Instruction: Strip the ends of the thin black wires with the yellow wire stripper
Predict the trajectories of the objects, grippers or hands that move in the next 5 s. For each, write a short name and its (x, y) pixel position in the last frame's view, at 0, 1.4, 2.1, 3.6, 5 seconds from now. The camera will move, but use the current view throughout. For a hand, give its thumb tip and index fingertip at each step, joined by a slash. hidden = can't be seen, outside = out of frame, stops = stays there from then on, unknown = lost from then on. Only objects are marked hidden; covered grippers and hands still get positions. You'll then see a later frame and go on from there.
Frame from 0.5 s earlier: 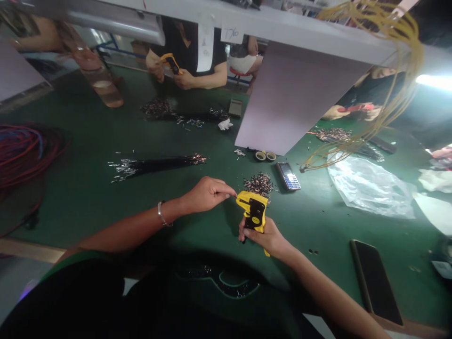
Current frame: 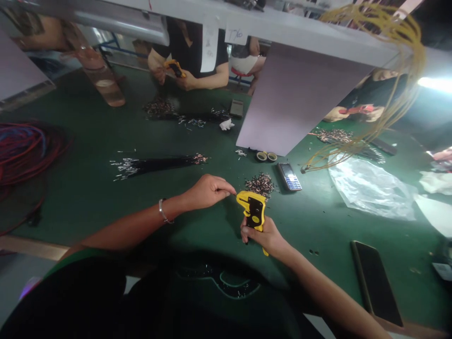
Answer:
yellow wire stripper: (254, 211) (260, 209) (255, 213) (249, 221) (253, 213)
thin black wire: (235, 195) (227, 183) (222, 170) (229, 168) (232, 172)
left hand: (229, 192)/(237, 196) (226, 177)/(225, 179) (223, 166)/(230, 165) (229, 180)/(230, 181) (230, 178)/(230, 179)
right hand: (242, 228)/(246, 229) (247, 224)/(249, 225) (242, 229)/(246, 229) (239, 241)/(242, 236) (239, 231)/(244, 229)

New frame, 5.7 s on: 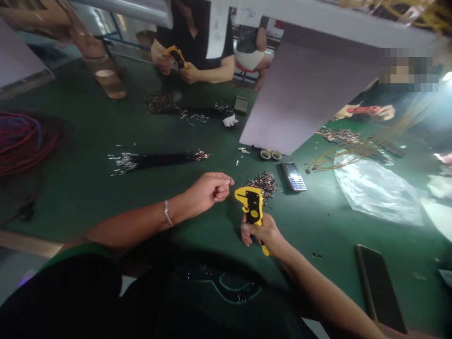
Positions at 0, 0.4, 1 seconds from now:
left hand: (230, 187)/(233, 184) (231, 187)/(232, 185) (236, 194)/(236, 194)

